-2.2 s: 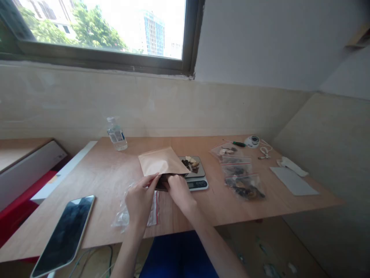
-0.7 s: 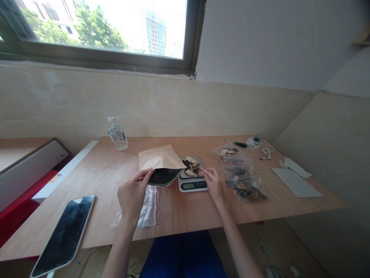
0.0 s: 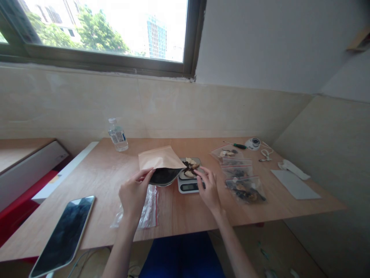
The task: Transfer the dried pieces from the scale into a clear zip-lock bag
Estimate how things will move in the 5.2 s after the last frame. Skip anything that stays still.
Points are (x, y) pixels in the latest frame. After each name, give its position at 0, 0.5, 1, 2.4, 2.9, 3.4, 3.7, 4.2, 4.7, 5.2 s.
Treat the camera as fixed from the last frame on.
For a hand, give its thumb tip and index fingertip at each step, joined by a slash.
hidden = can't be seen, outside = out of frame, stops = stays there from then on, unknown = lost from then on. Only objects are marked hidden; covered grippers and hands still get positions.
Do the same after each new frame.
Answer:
brown paper pouch with red label: (161, 164) (161, 165) (161, 165) (159, 162) (159, 167) (159, 168) (161, 167) (159, 160) (155, 148) (155, 148)
left hand: (152, 170)/(152, 170) (151, 178)/(152, 175) (154, 178)/(155, 175) (154, 175)/(154, 173) (160, 187)/(159, 182) (159, 185)/(159, 180) (158, 181)/(158, 178) (148, 153)/(147, 152) (141, 157)/(132, 150) (152, 188)/(153, 185)
right hand: (198, 178)/(194, 171) (147, 175)/(143, 172) (158, 184)/(153, 178) (163, 178)/(157, 175) unknown

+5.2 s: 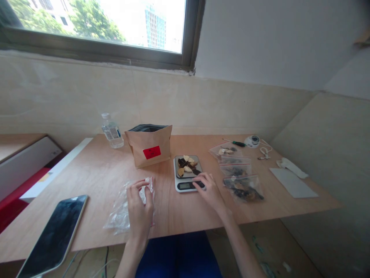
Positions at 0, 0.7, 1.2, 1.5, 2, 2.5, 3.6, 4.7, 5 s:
clear zip-lock bag: (127, 205) (127, 205) (127, 205) (127, 205) (141, 192) (157, 194) (167, 203) (166, 195) (168, 194)
left hand: (148, 188)/(148, 184) (145, 200)/(147, 198) (143, 204)/(145, 197) (147, 204)/(146, 198) (150, 201)/(148, 203) (164, 210)/(165, 195) (143, 207)/(142, 208) (151, 191)/(151, 195) (154, 190)/(155, 194)
right hand: (195, 182)/(192, 180) (198, 182)/(195, 182) (206, 169)/(202, 167) (210, 178)/(205, 176) (171, 210)/(166, 201) (169, 204)/(166, 203) (188, 200)/(189, 203) (195, 171)/(196, 162) (200, 170)/(198, 167)

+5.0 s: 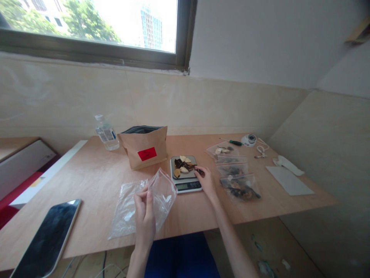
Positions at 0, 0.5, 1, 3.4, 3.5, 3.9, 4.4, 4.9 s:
clear zip-lock bag: (161, 197) (171, 198) (162, 196) (162, 199) stops
long dark dried piece: (198, 171) (186, 174) (162, 200) hidden hidden hidden hidden hidden
dark and tan dried pieces: (178, 163) (178, 163) (178, 163) (178, 164) (178, 164) (178, 165) (182, 169) (167, 187)
left hand: (149, 193)/(150, 196) (162, 189)/(163, 191) (151, 190)/(153, 193) stops
right hand: (197, 170)/(195, 167) (184, 174)/(180, 168) (175, 171)/(179, 162) (174, 166)/(173, 161) (175, 164)/(175, 159) (178, 166)/(175, 163) (183, 165)/(180, 163) (170, 191)/(166, 189)

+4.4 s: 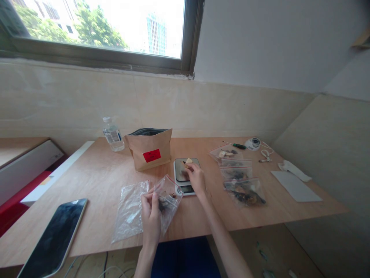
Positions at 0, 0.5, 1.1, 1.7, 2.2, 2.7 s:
clear zip-lock bag: (167, 201) (167, 202) (167, 202) (169, 203) (168, 199) (175, 195)
dark and tan dried pieces: (186, 171) (171, 189) (171, 192) (173, 191) (173, 188) (172, 187)
pale dried slices: (188, 161) (188, 161) (188, 162) (174, 177) (169, 190) (170, 193)
left hand: (156, 194)/(157, 195) (156, 193)/(157, 195) (156, 193)/(157, 195) (157, 193)/(159, 193) (154, 194)/(156, 196) (164, 193)/(157, 185)
right hand: (187, 168)/(184, 165) (174, 193)/(170, 191) (187, 163)/(184, 157) (174, 179)/(172, 166) (173, 203)/(182, 180) (189, 190)/(180, 188)

